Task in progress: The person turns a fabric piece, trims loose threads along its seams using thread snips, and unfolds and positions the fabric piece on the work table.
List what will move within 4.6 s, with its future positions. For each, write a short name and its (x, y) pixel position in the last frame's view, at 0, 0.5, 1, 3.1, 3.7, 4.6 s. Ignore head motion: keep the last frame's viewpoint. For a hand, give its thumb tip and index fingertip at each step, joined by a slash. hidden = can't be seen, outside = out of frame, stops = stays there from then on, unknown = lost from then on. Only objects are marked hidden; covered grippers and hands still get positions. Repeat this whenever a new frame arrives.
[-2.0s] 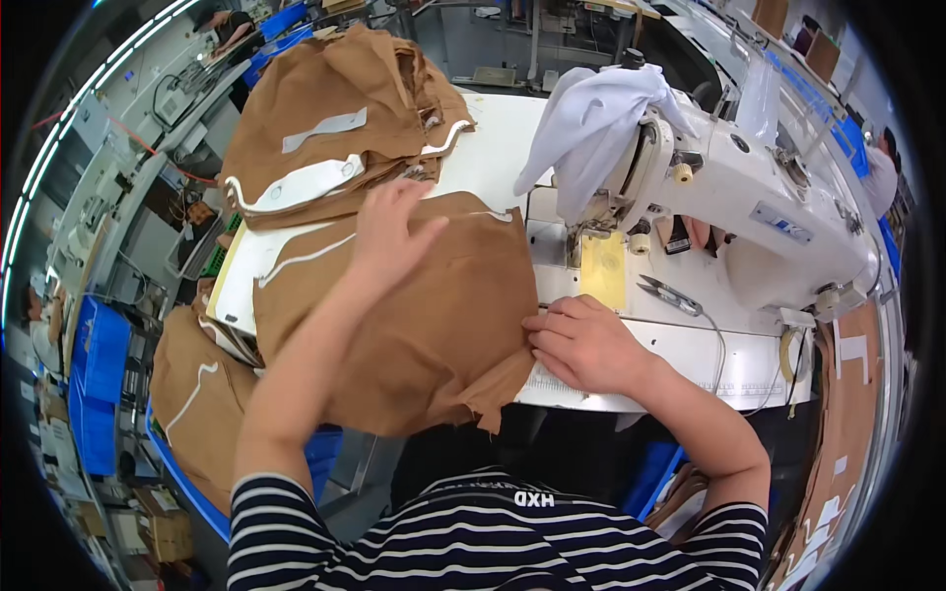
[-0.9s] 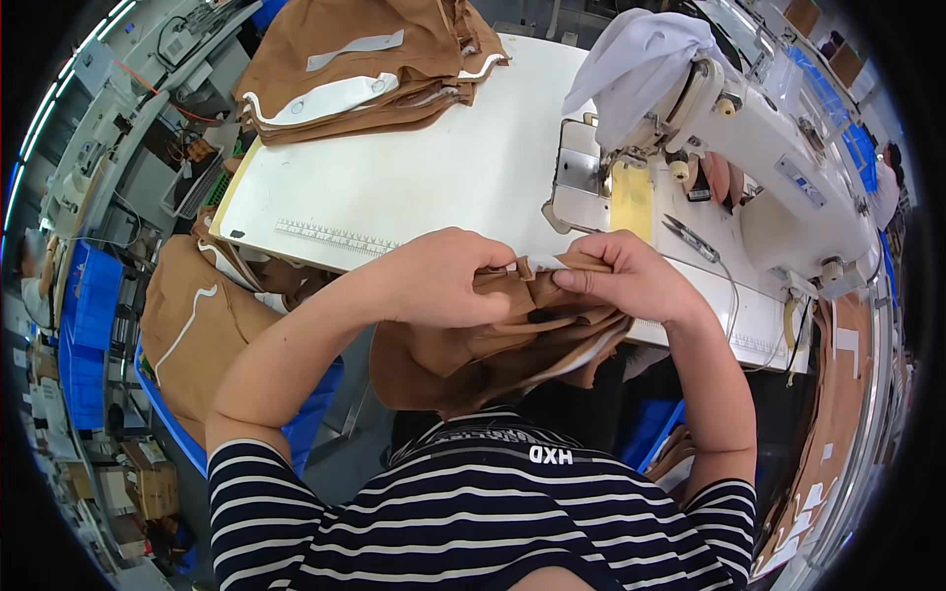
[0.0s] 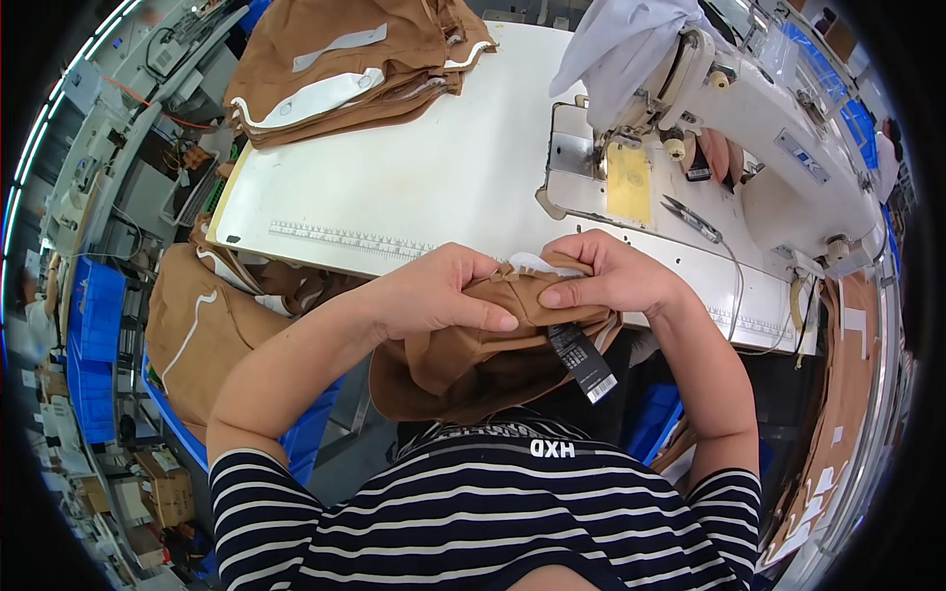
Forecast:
brown fabric piece with white trim: (495, 343) (505, 345) (514, 359) (544, 357) (542, 353) (554, 344)
left hand: (515, 328)/(523, 307) (533, 326)/(536, 311) (539, 333)/(533, 324) (574, 349)/(574, 329) (580, 326)/(577, 318) (573, 356)/(573, 335)
right hand: (544, 306)/(540, 292) (551, 321)/(547, 309) (558, 330)/(557, 322) (586, 339)/(567, 319) (590, 335)/(572, 317) (588, 293)/(587, 303)

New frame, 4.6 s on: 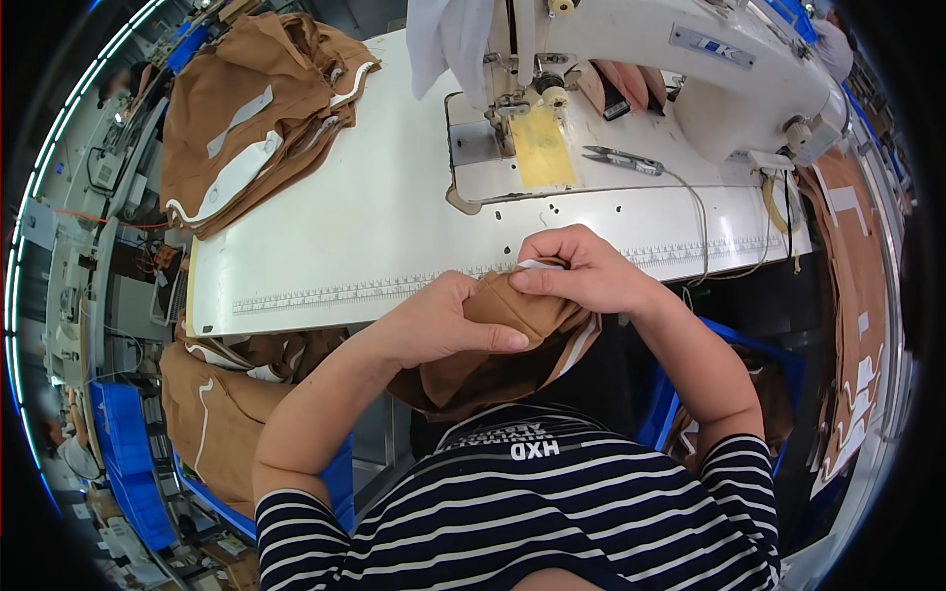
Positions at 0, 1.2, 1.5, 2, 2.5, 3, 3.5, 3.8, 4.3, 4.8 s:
brown fabric piece with white trim: (500, 343) (494, 351) (497, 352) (498, 350) (500, 353) (504, 347) (477, 347) (470, 366) (453, 386) (495, 395)
left hand: (521, 351)/(522, 326) (516, 346)/(517, 322) (520, 341)/(533, 305) (519, 339)/(525, 324) (524, 348)/(525, 322) (520, 325)/(529, 308) (448, 309)/(454, 272) (441, 313)/(447, 294) (375, 358)/(384, 329) (479, 375)/(473, 343)
right hand: (516, 281)/(524, 290) (535, 335)/(522, 318) (539, 335)/(523, 317) (537, 340)/(520, 321) (539, 336)/(527, 323) (544, 328)/(527, 309) (531, 436)/(507, 398) (506, 331)/(495, 306) (512, 337)/(510, 330) (506, 352)/(508, 349)

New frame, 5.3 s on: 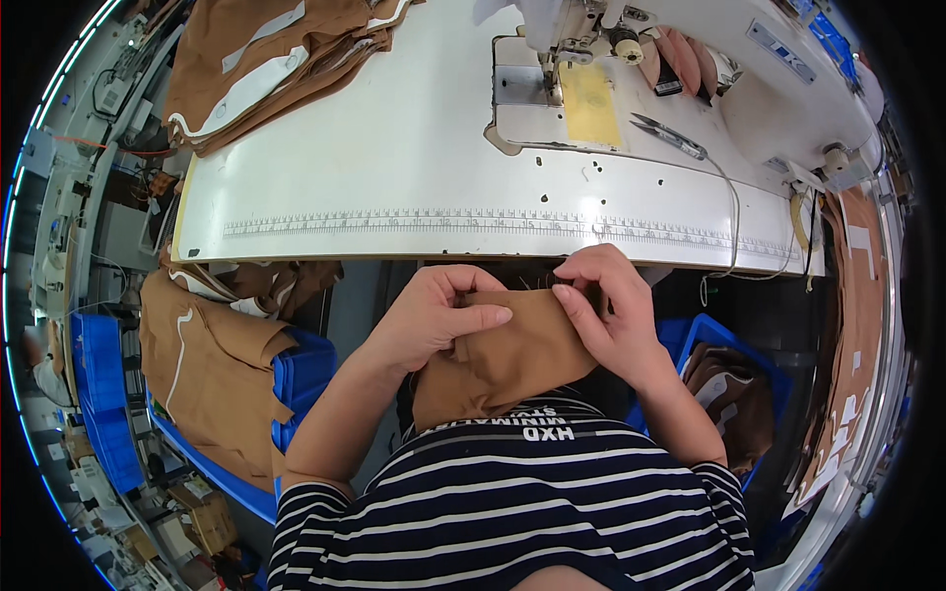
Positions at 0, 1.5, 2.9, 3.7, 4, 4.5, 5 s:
brown fabric piece with white trim: (506, 347) (500, 357) (509, 317) (504, 335) stops
metal thread snips: (671, 136) (671, 136) (671, 136) (681, 146) (566, 312) (551, 323) (555, 321)
left hand: (508, 315)/(505, 301) (500, 341)/(502, 326) (471, 348)/(472, 343) (492, 305)/(512, 307) (486, 305)/(508, 308) (490, 304)/(513, 310) (494, 306)/(514, 312)
right hand: (558, 287)/(563, 276) (542, 334)/(540, 305) (576, 328)/(584, 334) (680, 143)/(684, 140) (582, 297)/(582, 302) (541, 343)/(551, 325) (544, 338)/(555, 319)

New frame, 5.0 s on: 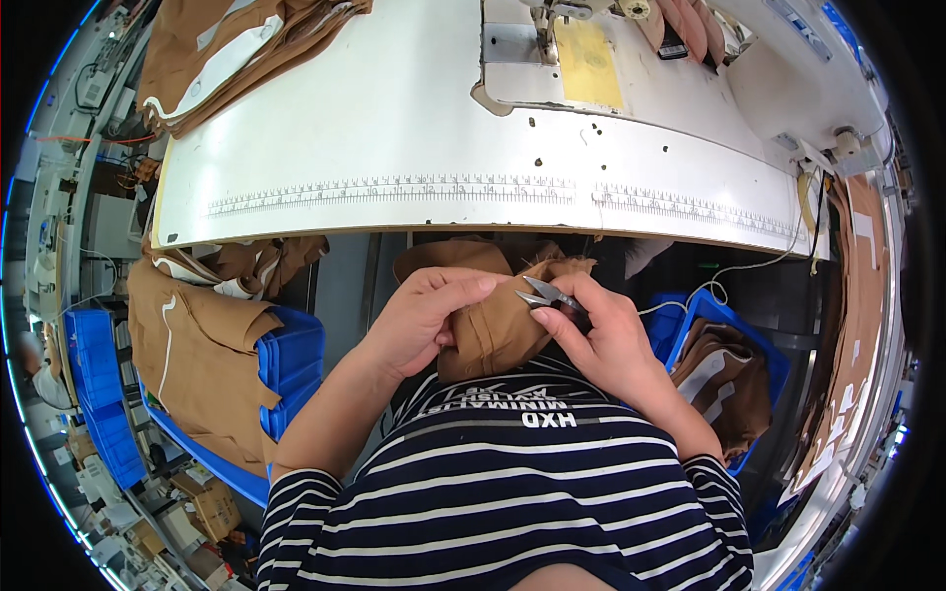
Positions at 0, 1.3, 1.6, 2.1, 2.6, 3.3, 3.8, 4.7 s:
brown fabric piece with white trim: (495, 310) (498, 296) (495, 309) (500, 310) (503, 296) stops
metal thread snips: (553, 298) (662, 280) (564, 297) (575, 281) (564, 321) (550, 342) (548, 350) (541, 371)
left hand: (485, 282)/(508, 286) (516, 330)/(509, 326) (503, 323)/(503, 313) (492, 314)/(490, 311) (507, 314)/(508, 308) (510, 315)/(518, 306) (509, 318)/(514, 312) (509, 309)/(508, 318)
right hand: (541, 316)/(553, 295) (626, 283)/(651, 237) (532, 324)/(529, 309) (543, 298)/(549, 301) (546, 316)/(535, 296) (549, 312)/(539, 303) (549, 319)/(546, 310) (546, 334)/(536, 323)

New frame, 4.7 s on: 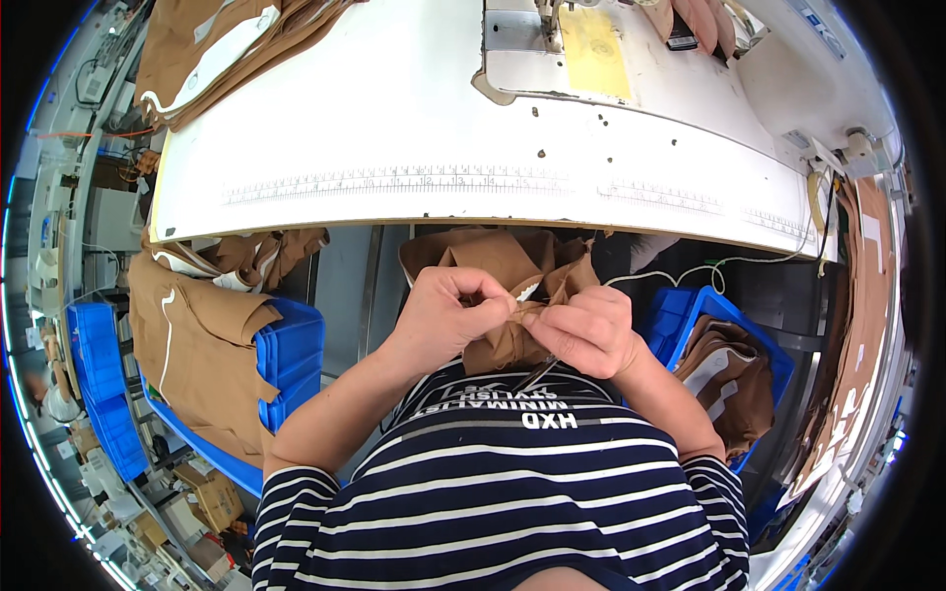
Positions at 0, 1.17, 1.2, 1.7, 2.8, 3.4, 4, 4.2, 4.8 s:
metal thread snips: (541, 371) (592, 261) (594, 260) (592, 307) (588, 298) (587, 316) (611, 283) (616, 275) (569, 281)
left hand: (509, 305)/(509, 314) (506, 309)/(506, 297) (505, 308)/(505, 297) (498, 296)/(483, 263) (509, 309)/(514, 308) (523, 320)/(527, 318) (533, 306)/(529, 306) (532, 309)/(527, 298) (524, 308)/(517, 302)
right hand: (548, 331)/(537, 320) (549, 279)/(559, 276) (550, 278)/(560, 275) (549, 300)/(554, 278) (541, 307)/(560, 302) (548, 317)/(556, 300) (564, 310)/(574, 308) (572, 305)/(581, 303) (542, 301)/(548, 294)

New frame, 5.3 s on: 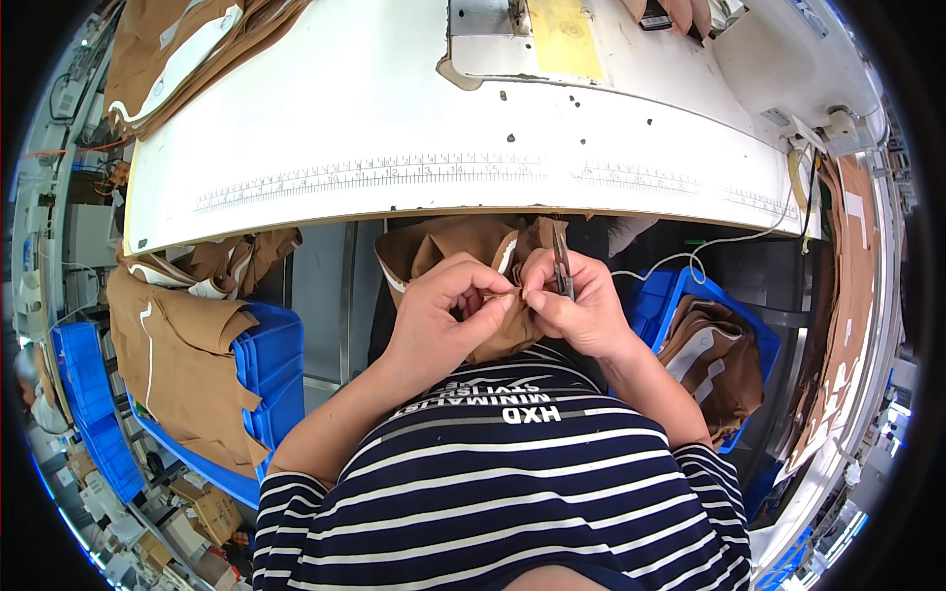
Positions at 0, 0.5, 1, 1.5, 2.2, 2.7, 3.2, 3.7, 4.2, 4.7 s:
brown fabric piece with white trim: (491, 276) (491, 272) (489, 281) (489, 274) (486, 273) (490, 287) stops
metal thread snips: (562, 263) (576, 270) (567, 247) (563, 250) (570, 266) (597, 288) (570, 251) (553, 273) (543, 273) (570, 251)
left hand: (503, 305)/(505, 295) (523, 315)/(523, 318) (507, 285)/(505, 290) (508, 288)/(504, 288) (513, 305)/(511, 307) (477, 301)/(481, 303) (496, 293)/(497, 275) (488, 280)/(492, 259) (493, 279)/(496, 260) (506, 310)/(508, 293)
right hand: (528, 294)/(530, 295) (553, 322)/(551, 313) (546, 283)/(545, 279) (526, 281)/(534, 284) (539, 313)/(557, 307) (551, 281)/(548, 256) (532, 274)/(539, 263) (543, 283)/(553, 245) (537, 284)/(546, 253) (551, 268)/(561, 231)

